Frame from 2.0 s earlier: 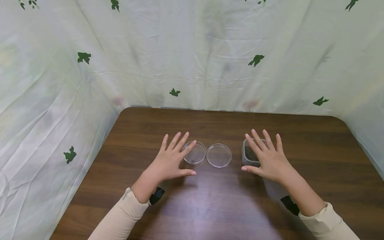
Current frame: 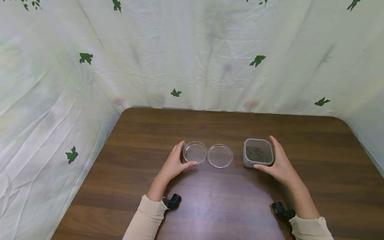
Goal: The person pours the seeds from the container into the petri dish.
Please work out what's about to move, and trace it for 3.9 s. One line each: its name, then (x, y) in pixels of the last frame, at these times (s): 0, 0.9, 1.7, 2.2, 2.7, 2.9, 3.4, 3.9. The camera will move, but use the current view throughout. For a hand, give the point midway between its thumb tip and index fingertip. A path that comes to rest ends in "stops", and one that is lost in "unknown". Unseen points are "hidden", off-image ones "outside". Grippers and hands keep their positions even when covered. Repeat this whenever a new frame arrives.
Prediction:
square clear plastic seed container: (258, 153) (258, 152) (257, 150) (249, 145) (235, 142) (228, 142) (216, 142) (211, 141)
right hand: (257, 150) (256, 152) (255, 150) (248, 146) (234, 142) (227, 142) (214, 141) (208, 141)

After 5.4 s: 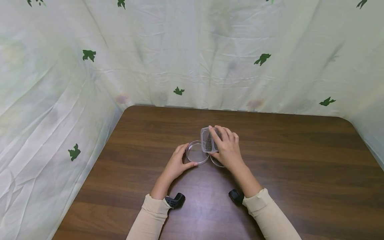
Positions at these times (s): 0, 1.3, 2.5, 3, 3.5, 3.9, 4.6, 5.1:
square clear plastic seed container: (211, 140) (210, 140) (210, 139) (210, 140) (210, 139) (213, 138) (219, 137) (226, 137)
right hand: (204, 141) (200, 141) (200, 141) (201, 140) (206, 138) (211, 137) (217, 136) (225, 137)

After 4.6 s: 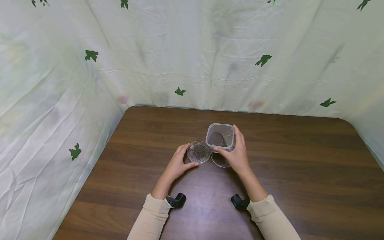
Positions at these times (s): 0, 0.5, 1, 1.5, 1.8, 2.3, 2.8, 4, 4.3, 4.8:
square clear plastic seed container: (220, 137) (227, 137) (235, 138) (245, 138) (250, 139) (259, 140) (264, 141) (266, 143) stops
right hand: (219, 136) (226, 137) (234, 138) (243, 139) (249, 139) (257, 140) (262, 141) (268, 142) (266, 141) (245, 146)

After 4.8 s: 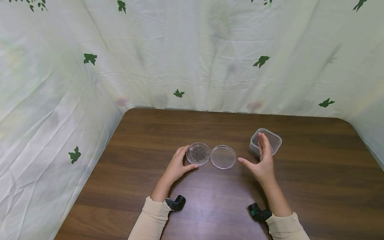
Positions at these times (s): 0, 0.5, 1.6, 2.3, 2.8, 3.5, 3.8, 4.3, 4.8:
clear round petri dish lid: (223, 157) (223, 157) (224, 157) (223, 155) (221, 154) (217, 152) (214, 151) (212, 150) (208, 149)
right hand: (244, 147) (231, 153) (221, 158) (222, 155) (219, 153) (212, 149) (209, 148) (206, 147) (201, 146)

